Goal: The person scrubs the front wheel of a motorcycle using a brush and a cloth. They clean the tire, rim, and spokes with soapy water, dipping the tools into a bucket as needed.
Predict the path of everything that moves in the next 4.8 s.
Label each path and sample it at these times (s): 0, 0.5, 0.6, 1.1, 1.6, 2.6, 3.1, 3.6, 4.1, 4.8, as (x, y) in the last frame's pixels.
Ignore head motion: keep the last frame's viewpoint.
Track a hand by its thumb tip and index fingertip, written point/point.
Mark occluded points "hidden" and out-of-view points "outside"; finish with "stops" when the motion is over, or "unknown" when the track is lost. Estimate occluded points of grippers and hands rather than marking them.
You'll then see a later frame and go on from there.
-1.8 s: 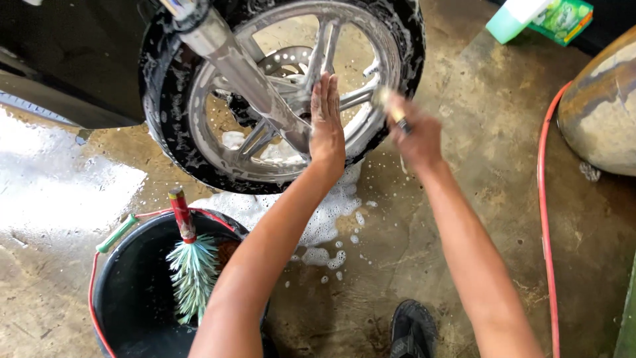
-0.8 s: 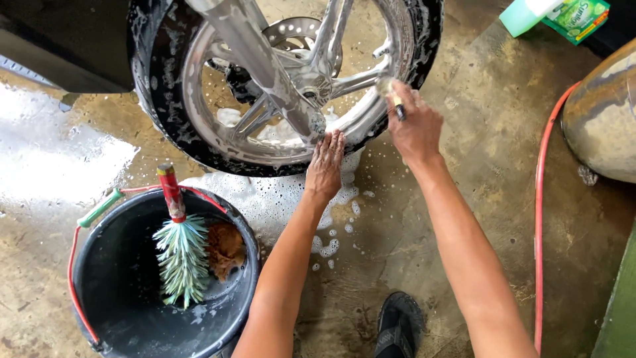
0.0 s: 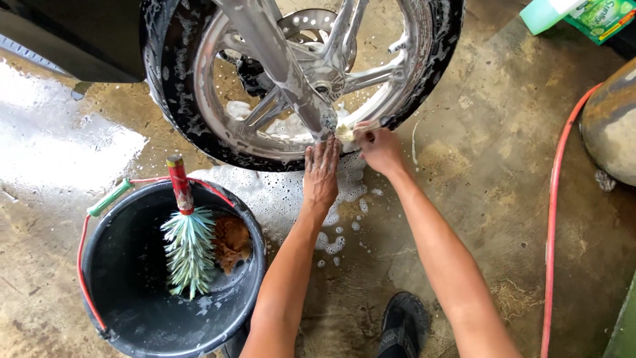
small paintbrush with black-tipped wooden handle: (355, 134) (329, 148) (336, 146) (307, 148) (305, 155) (324, 143) (322, 143) (314, 144) (304, 142) (299, 150)
left hand: (320, 176)/(334, 143) (299, 180)/(318, 147) (294, 180)/(313, 147) (265, 182)/(275, 150) (275, 183)/(279, 153) (242, 184)/(267, 148) (236, 176)/(269, 146) (217, 155)/(248, 135) (219, 153)/(243, 134) (224, 159)/(235, 123)
right hand: (355, 132)/(357, 135) (324, 146)/(320, 143) (328, 146)/(327, 145) (306, 152)/(302, 149) (296, 160)/(292, 147) (319, 147)/(318, 146) (324, 147)/(324, 138) (315, 148)/(310, 141) (297, 149)/(296, 140) (296, 154)/(299, 144)

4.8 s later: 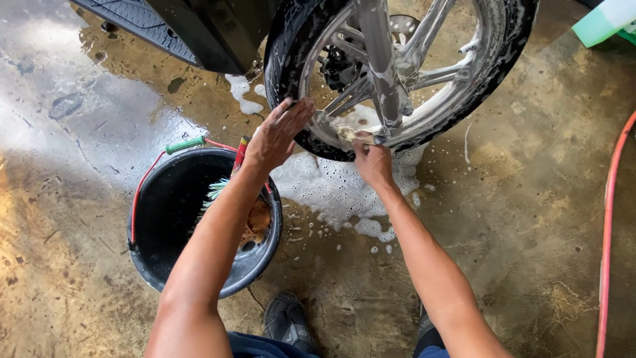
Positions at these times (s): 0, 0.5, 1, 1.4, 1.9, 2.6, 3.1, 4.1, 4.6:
small paintbrush with black-tipped wooden handle: (359, 137) (351, 141) (352, 126) (352, 105) (349, 90) (347, 101) (354, 92) (359, 98) (350, 107)
left hand: (296, 141)/(311, 109) (301, 126)/(300, 85) (298, 115)/(291, 67) (297, 116)/(295, 70) (296, 117)/(293, 72) (302, 118)/(317, 88) (308, 121)/(316, 91) (322, 100)/(324, 53) (317, 95)/(319, 50)
right hand: (356, 140)/(358, 133) (341, 141)/(339, 132) (344, 112)/(323, 120) (338, 90)/(342, 83) (337, 75)/(340, 61) (339, 101)/(342, 91) (348, 88)/(349, 71) (351, 98)/(351, 90) (341, 103)/(342, 89)

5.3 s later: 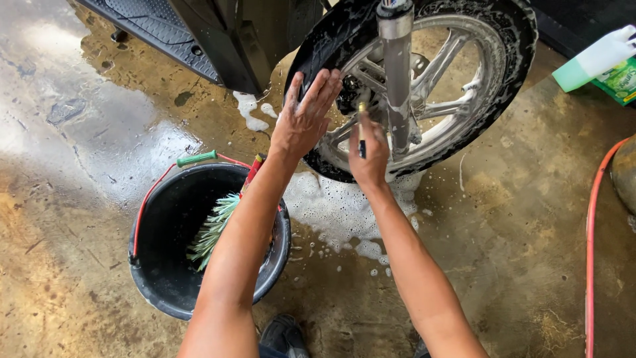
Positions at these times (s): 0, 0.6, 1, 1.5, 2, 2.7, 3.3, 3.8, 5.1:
small paintbrush with black-tipped wooden handle: (362, 124) (367, 120) (373, 116) (374, 118) (364, 117) (365, 128) (362, 115) (361, 113) (365, 127)
right hand: (356, 126)/(357, 113) (364, 123)/(373, 107) (380, 118)/(382, 114) (378, 115)/(386, 108) (362, 114)/(369, 105) (360, 127)/(366, 116) (355, 112)/(360, 95) (355, 115)/(356, 105) (365, 128)/(365, 116)

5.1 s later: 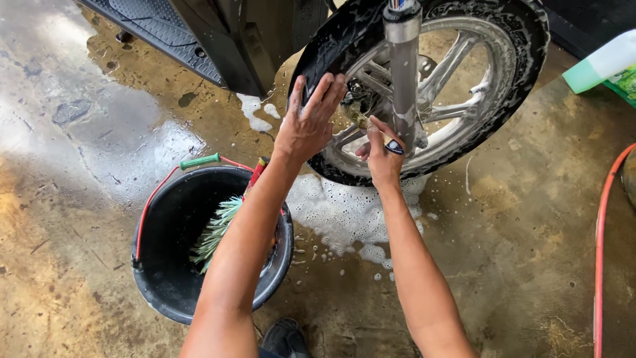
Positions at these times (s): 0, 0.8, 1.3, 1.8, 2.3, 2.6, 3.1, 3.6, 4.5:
small paintbrush with black-tipped wooden handle: (372, 129) (373, 129) (375, 128) (375, 124) (370, 142) (356, 136) (369, 138) (376, 118) (372, 130)
right hand: (371, 130)/(371, 117) (368, 127)/(373, 117) (370, 127)/(372, 118) (370, 125)/(375, 113) (362, 131)/(360, 123) (351, 133)/(351, 127) (360, 134)/(364, 124) (371, 115)/(374, 110) (366, 132)/(369, 124)

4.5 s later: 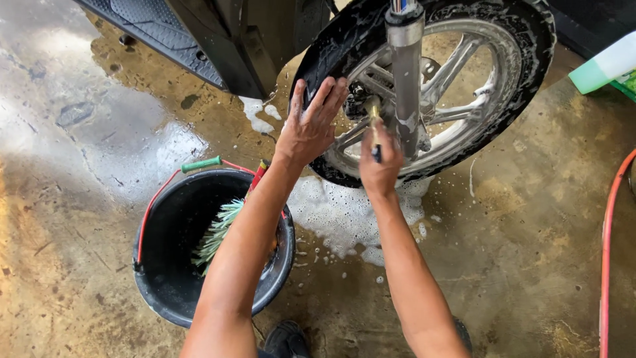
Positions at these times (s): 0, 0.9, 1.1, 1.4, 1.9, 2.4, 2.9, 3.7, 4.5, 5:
small paintbrush with black-tipped wooden handle: (375, 127) (367, 139) (364, 151) (389, 165) (382, 155) (378, 149) (381, 150) (381, 150) (370, 157) (381, 163)
left hand: (330, 125)/(347, 85) (328, 125)/(345, 88) (327, 125)/(344, 86) (328, 129)/(343, 90) (330, 130)/(345, 92) (325, 132)/(341, 96) stops
right hand: (368, 130)/(372, 122) (362, 136)/(363, 125) (358, 148)/(359, 142) (392, 164)/(389, 160) (387, 154)/(384, 148) (385, 151)/(384, 144) (390, 153)/(381, 147) (392, 154)/(386, 153) (377, 151)/(370, 149) (373, 166)/(377, 154)

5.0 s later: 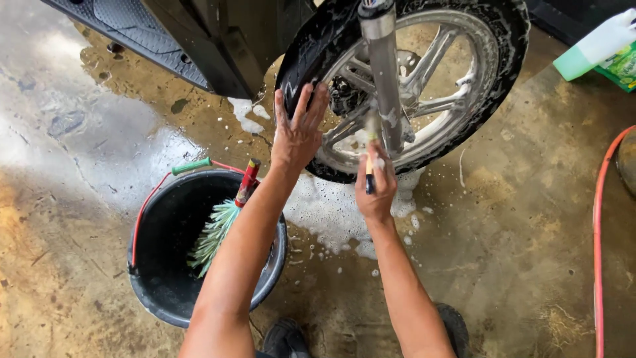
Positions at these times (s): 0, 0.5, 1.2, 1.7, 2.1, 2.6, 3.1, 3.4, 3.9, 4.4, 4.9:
small paintbrush with black-tipped wooden handle: (371, 153) (360, 152) (352, 150) (373, 141) (362, 146) (366, 154) (362, 143) (366, 141) (356, 156) (358, 152) (357, 159)
left hand: (317, 129)/(327, 92) (317, 130)/(327, 94) (316, 136)/(325, 97) (315, 137)/(325, 97) (317, 137)/(326, 100) (315, 136)/(327, 100) (314, 137)/(328, 101) (315, 139)/(328, 103) (315, 140)/(327, 102) (315, 145)/(328, 104) (317, 153)/(328, 107)
right hand: (363, 156)/(366, 145) (356, 155)/(360, 142) (348, 152)/(350, 140) (369, 145)/(377, 128) (358, 146)/(360, 136) (360, 151)/(368, 137) (359, 146)/(359, 139) (362, 144)/(366, 133) (348, 158)/(350, 146) (352, 146)/(352, 141) (352, 162)/(352, 165)

